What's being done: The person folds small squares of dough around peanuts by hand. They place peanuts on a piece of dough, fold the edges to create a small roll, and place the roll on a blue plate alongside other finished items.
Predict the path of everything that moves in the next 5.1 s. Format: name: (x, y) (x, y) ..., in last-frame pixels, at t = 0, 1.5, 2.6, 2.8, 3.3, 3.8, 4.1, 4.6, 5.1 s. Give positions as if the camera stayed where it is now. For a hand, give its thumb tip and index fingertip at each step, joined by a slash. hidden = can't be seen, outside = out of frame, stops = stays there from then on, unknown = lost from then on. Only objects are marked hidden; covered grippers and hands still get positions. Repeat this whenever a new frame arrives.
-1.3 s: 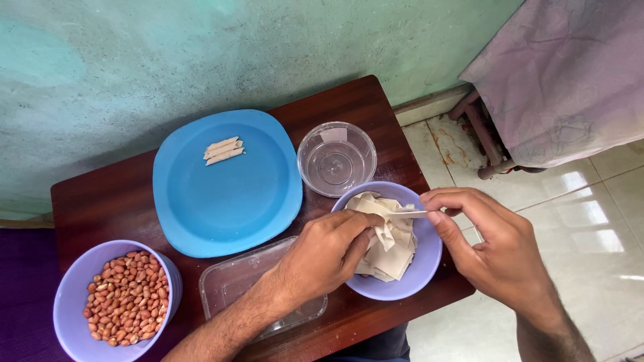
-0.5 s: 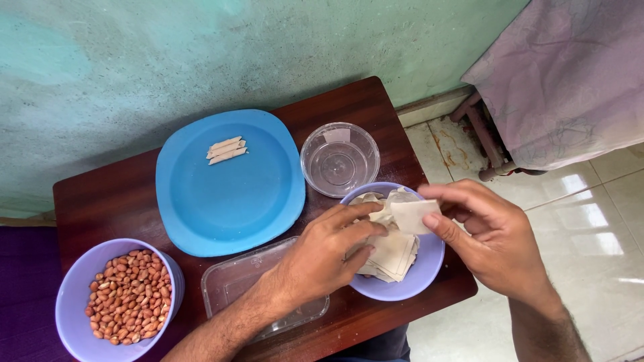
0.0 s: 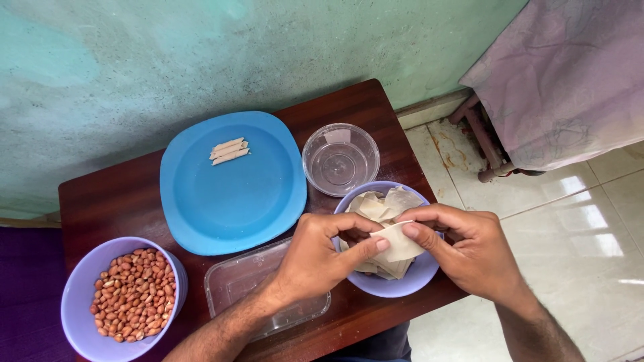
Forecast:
small square of dough: (397, 241) (258, 274) (237, 269) (243, 271) (245, 280) (246, 280) (245, 278) (241, 277) (249, 286)
left hand: (386, 241)/(387, 235) (251, 280)/(260, 243) (235, 288)/(240, 268) (241, 286)/(246, 271) (244, 285)/(248, 278) (222, 277)/(243, 287) (239, 281)/(243, 265) (224, 274)/(244, 266) (247, 283)/(249, 270)
right hand: (406, 230)/(399, 222) (281, 304)/(266, 309) (233, 282)/(240, 266) (246, 267)/(250, 270) (244, 273)/(249, 272) (254, 266)/(251, 267) (248, 272)/(245, 264) (248, 272)/(247, 262) (244, 277)/(240, 267)

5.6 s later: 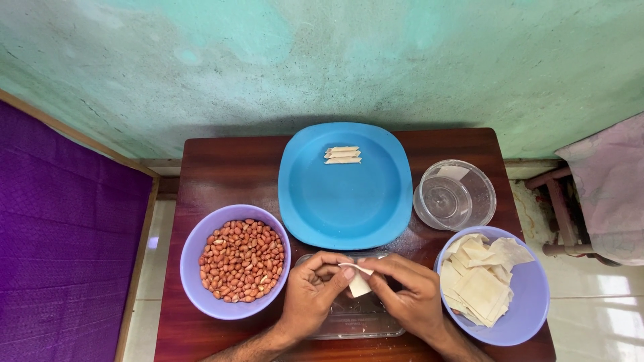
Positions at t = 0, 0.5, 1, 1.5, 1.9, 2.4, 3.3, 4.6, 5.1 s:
small square of dough: (358, 280) (359, 279) (355, 278) (365, 274) (372, 279) (363, 265) (355, 301) (318, 305) (318, 305)
left hand: (352, 273)/(354, 263) (354, 272)/(356, 264) (358, 279)/(351, 266) (371, 299)/(364, 275) (370, 300)/(365, 277) (362, 296)/(353, 264) (325, 294)/(312, 286) (235, 269)/(248, 246) (208, 264)/(224, 243)
right hand: (365, 273)/(360, 262) (370, 273)/(369, 268) (365, 275)/(360, 267) (381, 269)/(378, 260) (381, 263)/(382, 257) (367, 275)/(373, 253) (367, 301)/(363, 295) (275, 254)/(269, 244) (268, 247)/(251, 245)

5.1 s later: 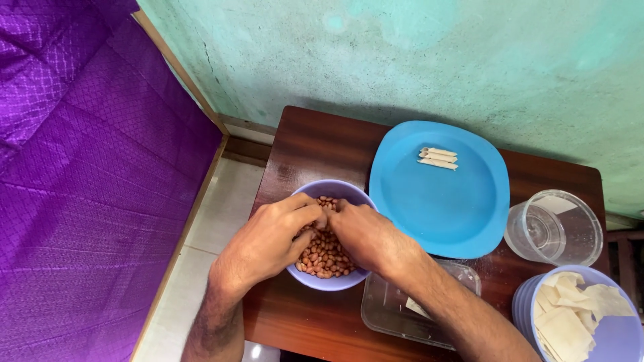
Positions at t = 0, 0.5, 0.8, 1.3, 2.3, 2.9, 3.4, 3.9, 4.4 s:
left hand: (307, 232)/(326, 216) (312, 203)/(326, 203) (309, 197)/(322, 195) (321, 206)/(327, 201) (332, 259)/(331, 222) (308, 237)/(324, 219) (322, 226)/(335, 225) (310, 199)/(320, 196) (307, 195)/(314, 193)
right hand: (353, 232)/(334, 225) (350, 218)/(342, 222) (339, 221)/(320, 219) (331, 248)/(329, 232) (359, 232)/(344, 234) (351, 241)/(346, 232) (356, 226)/(348, 227) (325, 265)/(316, 232) (344, 220)/(331, 215)

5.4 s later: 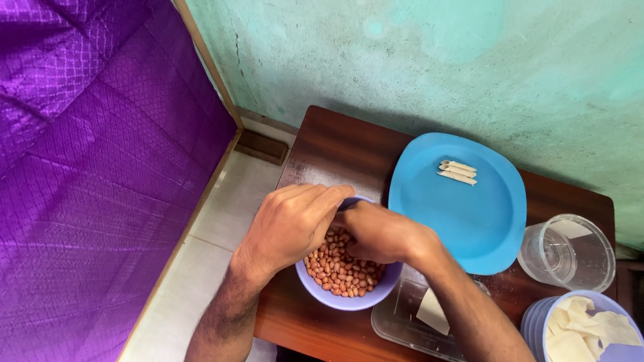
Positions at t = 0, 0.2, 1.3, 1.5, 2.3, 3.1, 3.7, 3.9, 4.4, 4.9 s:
left hand: (336, 199)/(352, 191) (336, 199)/(350, 192) (340, 243)/(356, 233) (329, 243)/(345, 233) (330, 211)/(354, 204) (335, 207)/(351, 203) (335, 224)/(331, 222) (330, 227)/(338, 226) (331, 256)/(349, 230) (353, 268)/(379, 251)
right hand: (345, 244)/(336, 230) (363, 240)/(353, 234) (385, 235)/(405, 249) (386, 241)/(396, 253) (363, 251)/(351, 237) (343, 268)/(323, 242) (375, 248)/(364, 248) (374, 249)/(374, 255) (376, 257)/(366, 254) (381, 241)/(365, 233)

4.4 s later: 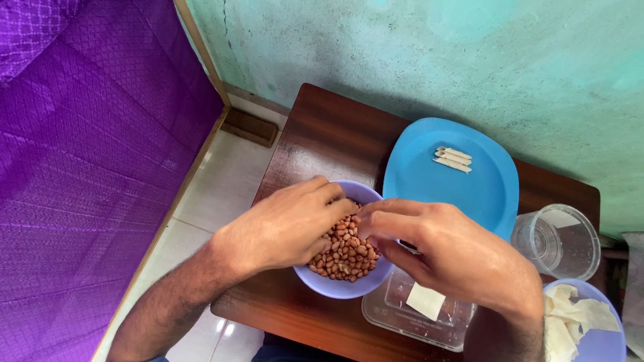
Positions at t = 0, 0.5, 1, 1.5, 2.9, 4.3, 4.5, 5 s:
left hand: (324, 244)/(343, 217) (345, 255)/(372, 239) (326, 220)/(347, 225) (322, 216)/(346, 220) (332, 191)/(341, 192) (331, 199)/(332, 197) (325, 203)/(342, 200) (333, 269)/(380, 223)
right hand: (375, 247)/(364, 243) (380, 230)/(362, 221) (392, 237)/(381, 241) (364, 249)/(361, 241) (326, 264)/(312, 224) (382, 243)/(359, 241) (394, 250)/(362, 243) (378, 271)/(368, 279)

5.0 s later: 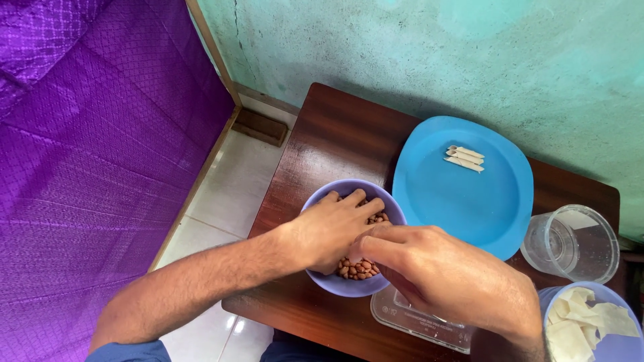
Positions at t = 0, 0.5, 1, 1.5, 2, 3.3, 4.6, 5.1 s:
left hand: (341, 267)/(388, 222) (364, 234)/(368, 226) (342, 218)/(367, 212) (338, 219)/(354, 212) (349, 247)/(364, 220) (352, 215)/(351, 220) (351, 226)/(348, 225) (359, 222)/(358, 218)
right hand: (385, 269)/(375, 277) (382, 270)/(391, 279) (366, 248)/(354, 250) (395, 248)/(398, 250) (395, 243)/(386, 249) (381, 251)/(375, 255) (372, 269)/(379, 284) (353, 267)/(369, 279)

